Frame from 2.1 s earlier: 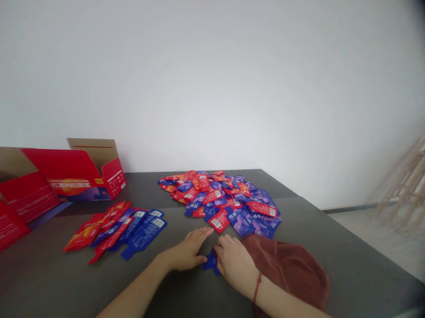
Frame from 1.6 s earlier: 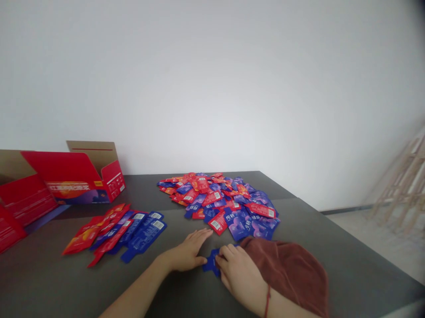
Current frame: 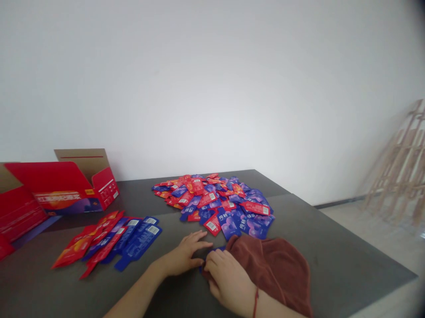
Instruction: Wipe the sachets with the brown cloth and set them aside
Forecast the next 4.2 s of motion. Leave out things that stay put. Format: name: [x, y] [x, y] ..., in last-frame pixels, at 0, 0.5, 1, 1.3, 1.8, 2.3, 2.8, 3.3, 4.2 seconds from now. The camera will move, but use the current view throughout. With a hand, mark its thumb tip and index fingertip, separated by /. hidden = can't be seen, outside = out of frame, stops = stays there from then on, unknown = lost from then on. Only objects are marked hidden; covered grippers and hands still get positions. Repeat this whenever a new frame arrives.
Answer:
brown cloth: [274, 268] [292, 273] [306, 274] [277, 265] [277, 266] [309, 265] [306, 269] [283, 262] [301, 255]
blue sachet: [214, 254] [216, 259] [220, 260] [206, 268] [204, 268] [218, 253] [219, 255] [213, 260] [197, 247]
left hand: [202, 265]/[212, 245] [205, 266]/[217, 247] [205, 264]/[216, 248] [202, 264]/[213, 241] [202, 264]/[213, 239] [206, 265]/[215, 245] [205, 264]/[215, 245] [202, 264]/[215, 247] [188, 256]/[204, 241]
right hand: [211, 278]/[206, 275] [227, 277]/[221, 276] [234, 248]/[230, 248] [212, 262]/[210, 260] [212, 260]/[209, 257] [243, 257]/[236, 257] [238, 247]/[233, 247] [222, 249]/[219, 250] [245, 248]/[240, 250]

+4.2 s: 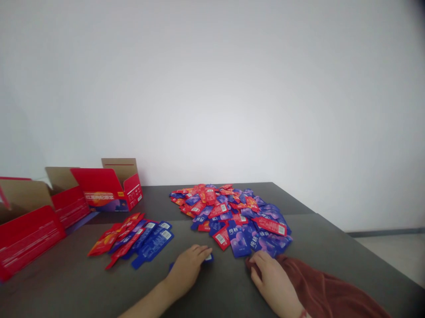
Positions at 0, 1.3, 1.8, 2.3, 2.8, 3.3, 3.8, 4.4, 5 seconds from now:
brown cloth: [325, 290] [334, 298] [330, 292] [307, 284] [295, 272] [297, 275] [294, 282] [289, 286] [280, 282]
blue sachet: [206, 258] [154, 248] stops
blue sachet: [240, 239] [234, 243] [246, 258] [239, 270] [228, 270] [230, 268] [228, 266] [225, 263] [215, 267]
left hand: [197, 265]/[214, 253] [220, 247]/[229, 230] [242, 268]/[246, 256] [220, 271]/[227, 248] [222, 279]/[228, 259] [219, 268]/[221, 271] [218, 268]/[223, 269] [217, 266]/[226, 266] [214, 263]/[227, 246]
right hand: [257, 269]/[251, 269] [261, 267]/[254, 260] [266, 262]/[257, 247] [287, 237]/[287, 229] [249, 284]/[247, 268] [244, 257]/[243, 259] [240, 283]/[233, 283] [232, 275]/[230, 277] [226, 262]/[222, 266]

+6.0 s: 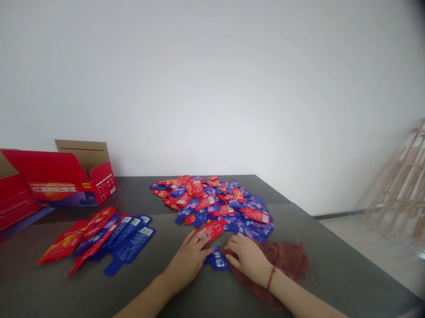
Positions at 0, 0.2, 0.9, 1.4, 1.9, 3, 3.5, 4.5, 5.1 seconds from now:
brown cloth: [280, 262] [295, 269] [285, 265] [274, 265] [282, 265] [287, 266] [271, 262] [268, 265] [281, 271]
left hand: [204, 255]/[217, 251] [204, 256]/[217, 251] [205, 256]/[216, 252] [208, 261]/[217, 252] [204, 260]/[217, 248] [210, 266]/[217, 252] [207, 263]/[217, 253] [208, 262]/[218, 250] [203, 263]/[217, 251]
right hand: [228, 253]/[227, 254] [238, 245]/[238, 252] [236, 267]/[231, 265] [222, 271]/[219, 272] [228, 247]/[225, 249] [237, 264]/[225, 254] [223, 268]/[216, 270] [221, 253]/[217, 258] [228, 244]/[225, 245]

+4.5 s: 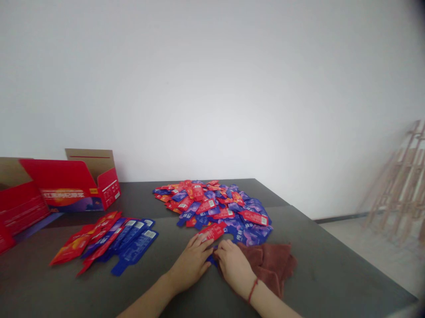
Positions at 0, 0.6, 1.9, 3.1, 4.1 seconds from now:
brown cloth: [267, 265] [279, 271] [283, 265] [278, 270] [262, 261]
blue sachet: [212, 258] [217, 260] [221, 264] [217, 265] [209, 270]
left hand: [208, 263]/[218, 252] [204, 264]/[218, 253] [215, 266]/[217, 257] [204, 260]/[214, 259] [201, 258]/[213, 242]
right hand: [221, 254]/[217, 260] [228, 246]/[225, 247] [231, 259]/[227, 262] [228, 272]/[224, 278] [211, 259]/[207, 262]

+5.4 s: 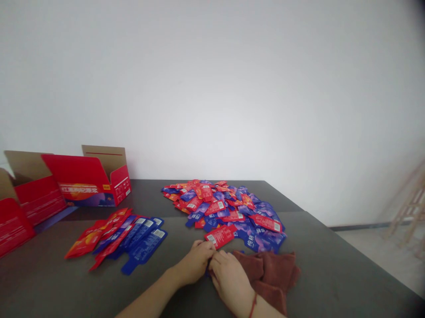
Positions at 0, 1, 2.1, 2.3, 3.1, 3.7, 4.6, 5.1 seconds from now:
brown cloth: [270, 275] [293, 264] [275, 258] [282, 256] [260, 246] [261, 252] [269, 255] [270, 258]
blue sachet: [209, 273] [228, 261] [222, 263] [229, 251] [212, 245] [210, 242] [214, 244] [221, 239]
left hand: [212, 262]/[217, 269] [220, 276]/[219, 262] [221, 273]/[222, 262] [220, 257]/[222, 257] [208, 242]/[216, 235] stops
right hand: [214, 272]/[210, 274] [244, 254]/[240, 253] [229, 253]/[223, 254] [235, 233]/[231, 236] [217, 242]/[213, 242] [213, 249]/[211, 250] [220, 243]/[218, 245] [220, 258]/[218, 259]

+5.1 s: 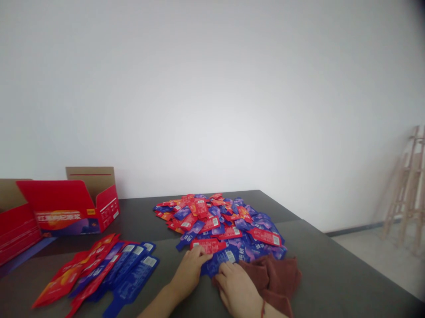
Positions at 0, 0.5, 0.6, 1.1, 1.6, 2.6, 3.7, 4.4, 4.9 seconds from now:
brown cloth: [274, 278] [257, 289] [252, 286] [277, 286] [280, 284] [265, 276] [285, 283] [296, 282] [298, 283]
blue sachet: [220, 261] [218, 264] [214, 266] [214, 267] [216, 266] hidden [218, 265] [229, 261] [176, 281]
left hand: [203, 263]/[215, 258] [203, 264]/[215, 260] [204, 264]/[215, 259] [212, 272]/[216, 261] [212, 279]/[219, 256] [207, 281]/[212, 247] [208, 279]/[215, 252] [227, 278]/[227, 260] [155, 295]/[170, 276]
right hand: [220, 284]/[217, 285] [228, 238]/[226, 242] [224, 243]/[223, 246] [224, 258]/[221, 260] [227, 256]/[223, 258] [211, 273]/[208, 272] [230, 255]/[228, 260] [243, 253]/[236, 254] [240, 257]/[233, 259]

